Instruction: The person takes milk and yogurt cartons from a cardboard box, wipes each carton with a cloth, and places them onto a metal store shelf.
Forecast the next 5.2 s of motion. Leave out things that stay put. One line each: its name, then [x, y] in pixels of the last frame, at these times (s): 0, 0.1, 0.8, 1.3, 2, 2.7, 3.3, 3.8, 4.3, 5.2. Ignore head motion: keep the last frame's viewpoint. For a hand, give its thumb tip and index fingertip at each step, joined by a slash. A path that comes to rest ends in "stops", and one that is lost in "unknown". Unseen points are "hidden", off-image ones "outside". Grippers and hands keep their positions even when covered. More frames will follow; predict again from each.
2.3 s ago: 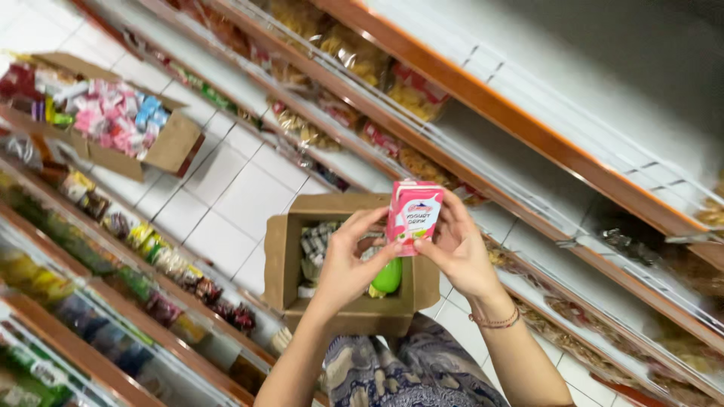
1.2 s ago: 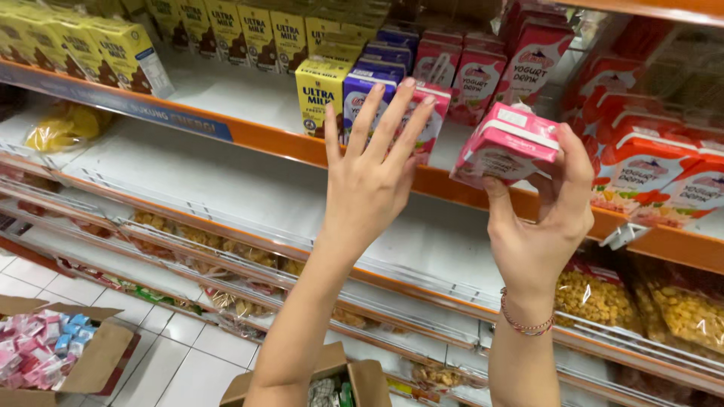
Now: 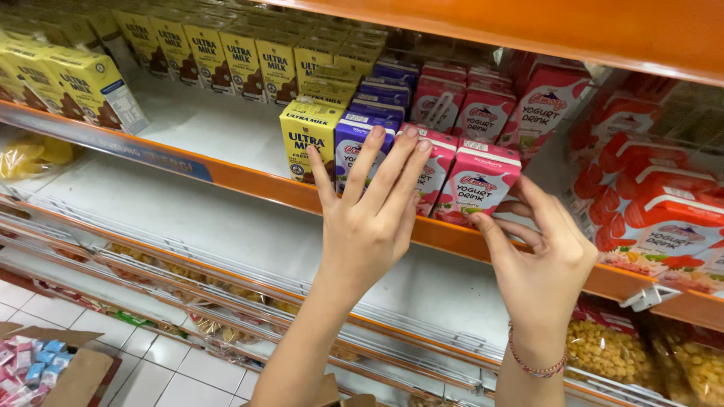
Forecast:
pink yogurt drink carton: [476, 185] [476, 185] [630, 239] stops
black and white checkered cloth: outside outside outside outside outside outside [367, 403] outside stops
left hand: [410, 190]/[425, 144] [411, 191]/[424, 143] [328, 344]/[327, 329] outside outside outside outside outside outside outside
right hand: [479, 211]/[511, 172] [478, 214]/[512, 173] [436, 317]/[455, 292] outside outside outside/[364, 401] outside outside outside outside

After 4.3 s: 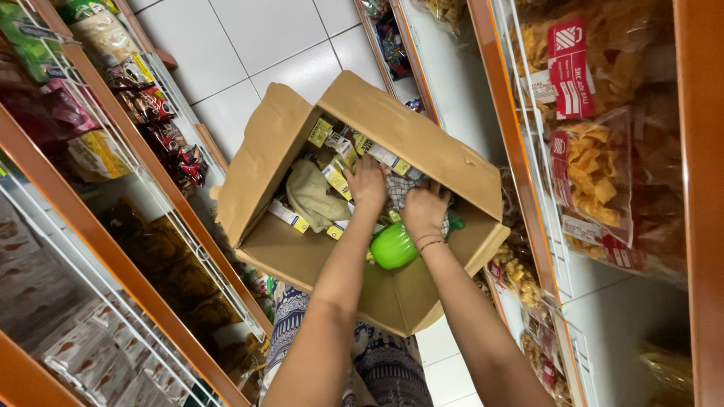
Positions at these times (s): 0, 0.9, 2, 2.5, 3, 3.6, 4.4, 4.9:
red-orange yogurt drink carton: hidden [383, 184] outside hidden hidden hidden hidden hidden
black and white checkered cloth: [404, 190] [407, 193] hidden [377, 213] stops
left hand: [383, 165]/[371, 156] [387, 193]/[377, 171] outside unknown
right hand: [408, 205]/[418, 196] [398, 216]/[410, 191] outside unknown

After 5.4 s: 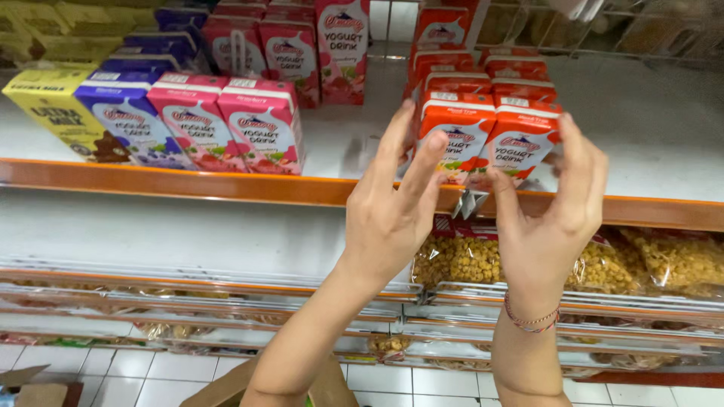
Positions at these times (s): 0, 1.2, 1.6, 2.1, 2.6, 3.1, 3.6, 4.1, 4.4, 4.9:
yellow Ultra Milk carton: hidden hidden hidden outside [270, 403] [273, 406] outside outside outside outside
left hand: [438, 172]/[437, 135] outside outside/[241, 399] outside outside outside outside outside outside outside
right hand: [495, 168]/[561, 129] outside/[224, 404] [263, 397]/[255, 394] [281, 397]/[275, 391] [263, 400]/[257, 393] [267, 396]/[263, 391] outside outside outside outside

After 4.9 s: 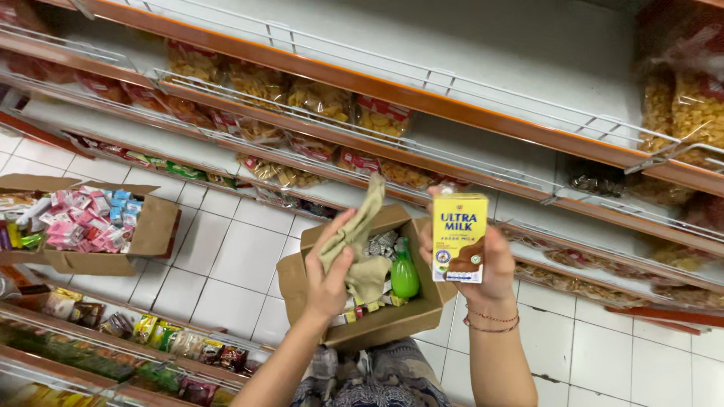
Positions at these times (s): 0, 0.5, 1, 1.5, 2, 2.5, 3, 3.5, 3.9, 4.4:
black and white checkered cloth: [382, 245] [382, 245] [382, 245] [382, 245] [382, 245] [382, 245] [437, 240] [455, 263] [446, 286] [421, 245]
pale olive cloth: [359, 246] outside [181, 8] [362, 106] [507, 159] [436, 247] [413, 249] stops
yellow Ultra Milk carton: [459, 237] [380, 225] [382, 232] [421, 276] [463, 304] [463, 319] [434, 323] [436, 314] hidden hidden
left hand: [356, 253]/[353, 211] [362, 211]/[353, 192] [323, 192]/[348, 156] [399, 257]/[429, 230] [399, 298]/[421, 288] [406, 284]/[412, 275] [414, 254]/[439, 239] [417, 272]/[449, 253] [381, 309]/[408, 298] [362, 269]/[398, 268]
right hand: [494, 231]/[435, 198] [378, 223]/[375, 203] [405, 235]/[400, 207] [404, 277]/[419, 244] [501, 322]/[493, 268] [480, 344]/[480, 311] [445, 332]/[446, 321] [426, 318]/[430, 307] [435, 316]/[440, 287] [399, 277]/[428, 269]

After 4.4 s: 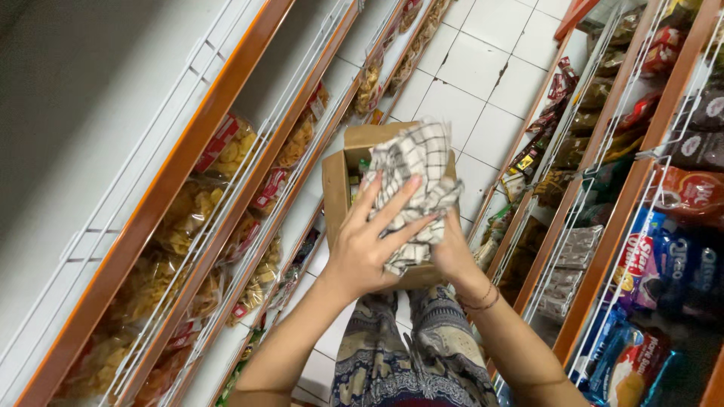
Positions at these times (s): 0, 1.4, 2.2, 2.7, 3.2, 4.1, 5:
black and white checkered cloth: [412, 190] [396, 183] [372, 200] [399, 189] stops
yellow Ultra Milk carton: hidden [439, 180] [451, 167] [413, 172] [217, 288] outside outside
left hand: [408, 255]/[422, 219] [395, 192]/[396, 163] [380, 193]/[352, 191] [397, 205]/[386, 176] [200, 355]/[154, 327] outside outside
right hand: [422, 214]/[422, 181] [457, 188]/[420, 171] [429, 172]/[463, 152] [414, 181]/[420, 148] [237, 310]/[217, 256] outside outside

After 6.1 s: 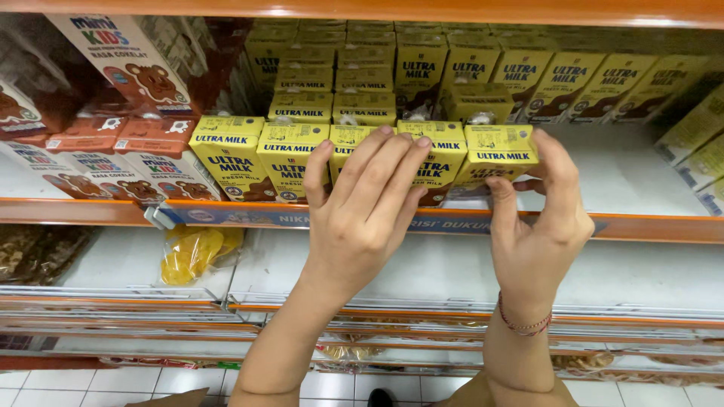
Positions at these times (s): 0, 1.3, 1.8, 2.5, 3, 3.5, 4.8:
yellow Ultra Milk carton: [494, 158] [527, 174] stops
yellow Ultra Milk carton: [478, 104] [510, 115] stops
yellow Ultra Milk carton: hidden hidden hidden hidden outside outside [622, 220]
left hand: [415, 185]/[418, 143] [459, 243]/[477, 220] outside outside outside outside [481, 205]/[515, 167]
right hand: [499, 169]/[537, 137] [554, 204]/[597, 174] outside outside outside outside [610, 234]/[640, 207]

